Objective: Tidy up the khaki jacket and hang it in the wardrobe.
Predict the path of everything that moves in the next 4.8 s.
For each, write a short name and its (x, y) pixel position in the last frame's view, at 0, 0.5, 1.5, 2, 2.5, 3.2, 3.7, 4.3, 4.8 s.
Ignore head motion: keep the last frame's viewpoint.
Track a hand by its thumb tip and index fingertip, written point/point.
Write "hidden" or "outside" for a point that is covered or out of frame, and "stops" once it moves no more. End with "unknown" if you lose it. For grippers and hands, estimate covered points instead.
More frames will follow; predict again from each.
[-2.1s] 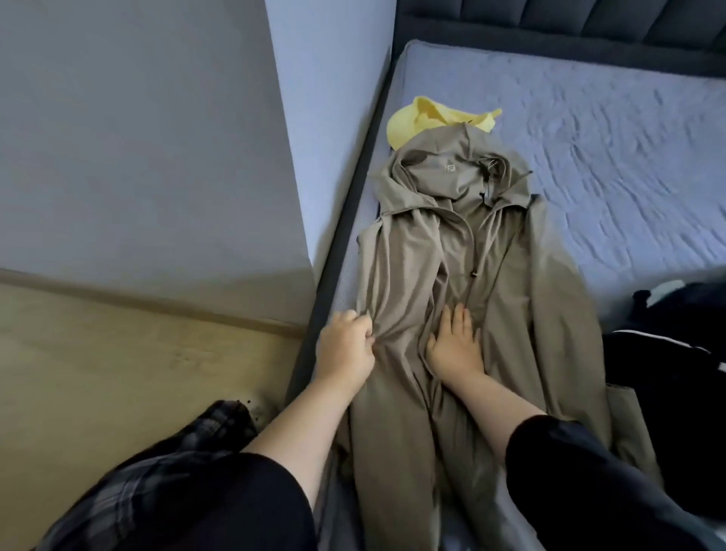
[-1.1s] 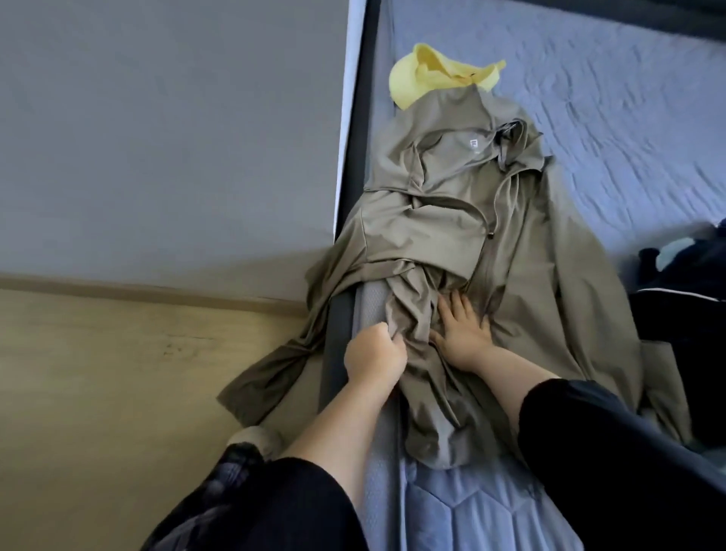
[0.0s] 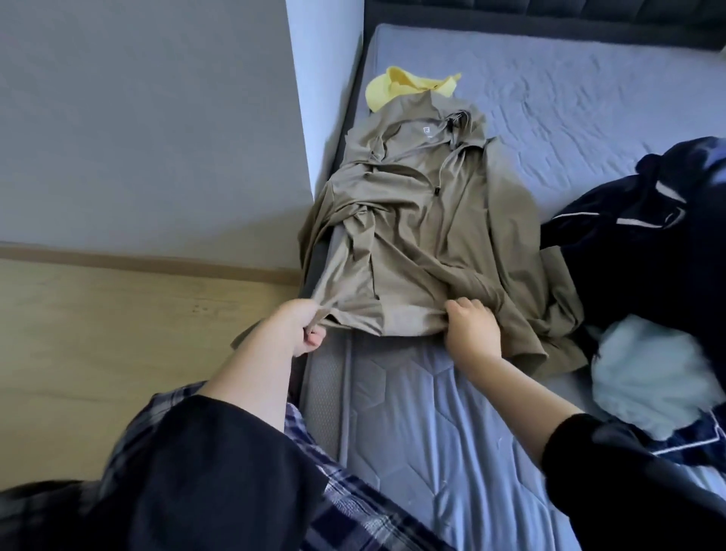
khaki hooded jacket: (431, 233) (435, 246) (421, 230) (423, 235) (421, 251) (425, 260) (432, 267) stops
left hand: (318, 321)/(328, 319) (338, 322)/(347, 312) (295, 289)/(306, 282) (290, 287)/(297, 281) (246, 302)/(246, 304) (409, 403)/(417, 335) (385, 378)/(410, 338) (394, 356)/(399, 328) (401, 358)/(393, 322)
right hand: (458, 323)/(452, 315) (413, 370)/(410, 331) (498, 293)/(503, 292) (404, 337)/(406, 329) (385, 379)/(387, 386) (505, 377)/(497, 357) (473, 374)/(492, 372) (459, 350)/(456, 326) (482, 348)/(489, 320)

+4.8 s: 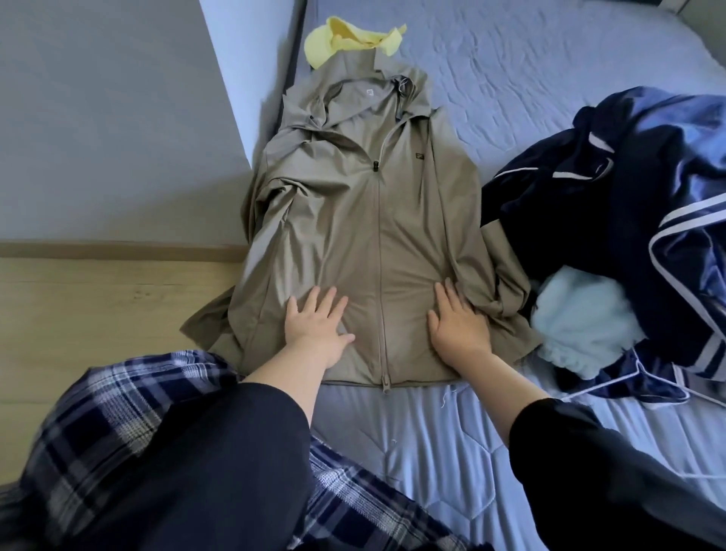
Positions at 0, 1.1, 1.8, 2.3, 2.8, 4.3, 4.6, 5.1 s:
khaki hooded jacket: (374, 236) (372, 237) (372, 237) (372, 237) (372, 237) (365, 239) (363, 237) (373, 253)
white wire hanger: (635, 398) (681, 450) (512, 325) (466, 208) (385, 121) (390, 159) (384, 79) (401, 116)
left hand: (350, 327)/(342, 291) (411, 349)/(418, 342) (334, 285)/(342, 292) (296, 252)/(306, 256) (296, 255)/(307, 246) (292, 159)/(291, 150) (270, 164)/(273, 154) (225, 124)/(237, 98)
right hand: (431, 310)/(438, 282) (528, 364)/(515, 359) (407, 266)/(390, 253) (390, 177)/(387, 177) (413, 151)/(407, 154) (391, 211)/(393, 221) (413, 147)/(401, 144) (452, 117)/(459, 148)

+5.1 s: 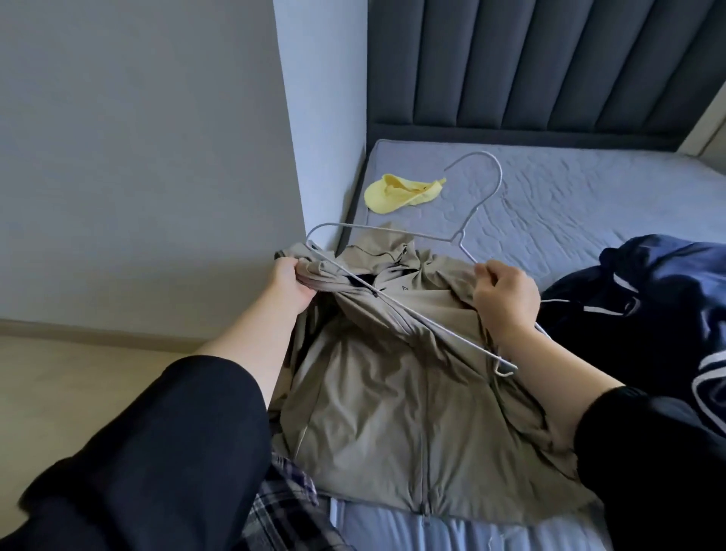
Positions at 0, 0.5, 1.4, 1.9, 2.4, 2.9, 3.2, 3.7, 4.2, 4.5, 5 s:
khaki hooded jacket: (414, 375) (417, 384) (381, 360) (378, 387) (378, 410) (358, 400) (363, 401) (379, 412) (238, 280) outside outside
white wire hanger: (437, 278) (443, 277) (427, 225) (371, 245) (323, 273) (275, 278) (266, 293) (292, 320) (145, 120) outside outside
left hand: (305, 266)/(317, 251) (268, 244)/(265, 216) (264, 223)/(268, 202) (306, 197)/(318, 214) (307, 242)/(285, 256) (246, 267)/(232, 287) (236, 280)/(219, 300) (263, 305)/(253, 320) (115, 99)/(124, 107) outside outside
right hand: (480, 267)/(487, 292) (487, 256)/(511, 279) (447, 210)/(462, 235) (407, 215)/(419, 244) (365, 240)/(369, 259) (384, 315)/(379, 284) (386, 316)/(398, 334) (420, 298)/(411, 292) (193, 13)/(177, 6) outside outside

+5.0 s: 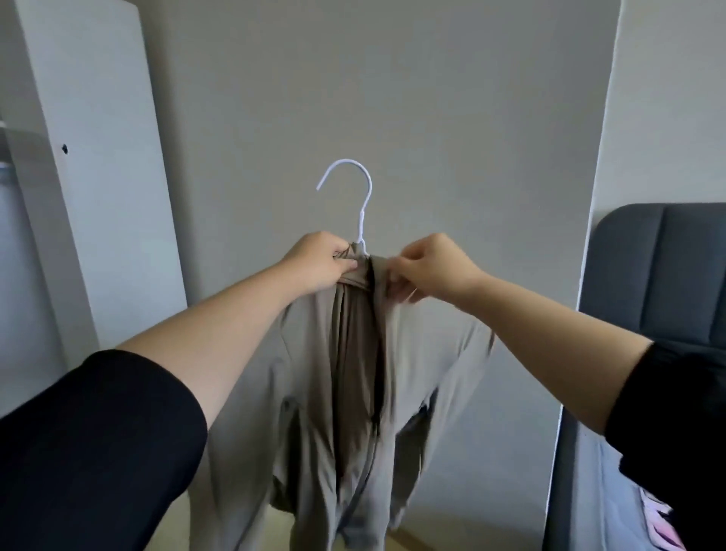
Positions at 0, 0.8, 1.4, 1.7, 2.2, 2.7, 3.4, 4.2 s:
khaki hooded jacket: (352, 403) (428, 424) (417, 428) (429, 441) (444, 455) (469, 473) (467, 474) (481, 455)
white wire hanger: (361, 267) (429, 263) (419, 261) (430, 272) (446, 285) (474, 302) (469, 310) (491, 281)
left hand: (352, 263)/(335, 269) (351, 276)/(330, 284) (356, 256)/(344, 273) (366, 268)/(356, 280) (360, 284)/(379, 279) (383, 285)/(401, 285) (384, 297)/(399, 298) (412, 291)/(401, 296)
right hand: (393, 262)/(396, 282) (491, 257)/(491, 273) (544, 269)/(534, 255) (511, 287)/(518, 291) (526, 299)/(522, 330) (508, 385)/(514, 397) (517, 293)/(518, 334) (555, 276)/(532, 282)

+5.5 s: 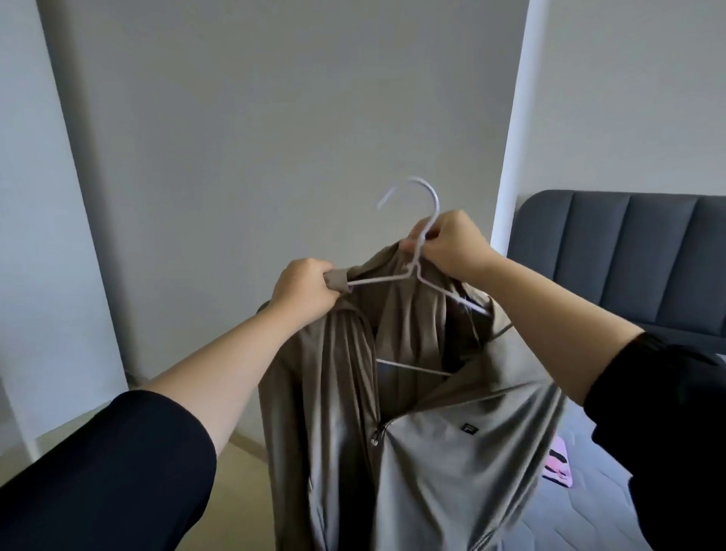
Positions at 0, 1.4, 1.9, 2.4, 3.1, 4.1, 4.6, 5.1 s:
khaki hooded jacket: (397, 432) (445, 430) (561, 378) outside outside outside outside outside
white wire hanger: (411, 298) (460, 274) (665, 143) outside (676, 429) (593, 482) stops
left hand: (334, 288)/(330, 296) (386, 285)/(388, 281) (480, 163)/(476, 175) (714, 8)/(700, 27) (571, 399)/(562, 396) outside outside outside
right hand: (407, 238)/(415, 254) (502, 260)/(506, 274) outside/(716, 150) outside outside outside outside (614, 496)/(614, 499)

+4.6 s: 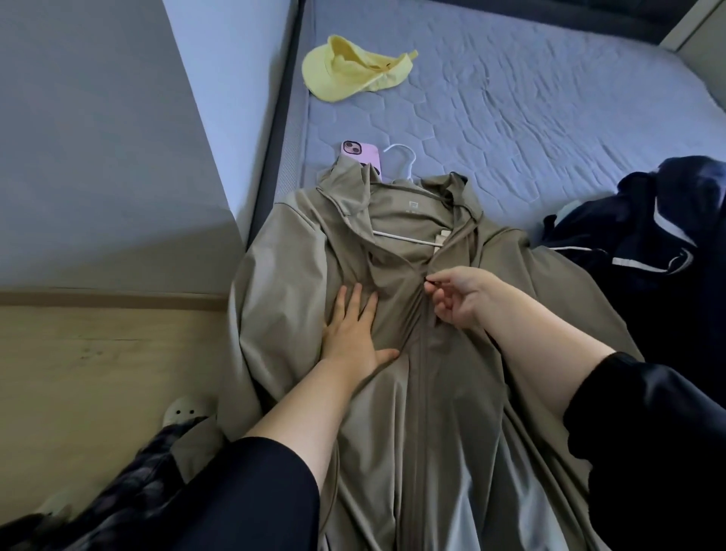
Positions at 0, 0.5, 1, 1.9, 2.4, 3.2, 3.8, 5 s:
khaki hooded jacket: (420, 369) (412, 361) (409, 345) (404, 344) (404, 351) (402, 341) (406, 323) hidden
white wire hanger: (408, 199) (408, 199) (408, 199) (408, 199) (408, 199) (396, 128) hidden hidden
left hand: (399, 345)/(372, 286) (395, 347)/(367, 281) (395, 350)/(368, 283) (395, 348)/(369, 285) (397, 347)/(365, 285) (395, 348)/(368, 286) (259, 31)/outside unknown
right hand: (423, 282)/(426, 286) (426, 196)/(427, 200) (437, 114)/(435, 116) (411, 165)/(405, 180) (445, 224)/(457, 216) (452, 198)/(460, 218) (510, 17)/(512, 47) unknown

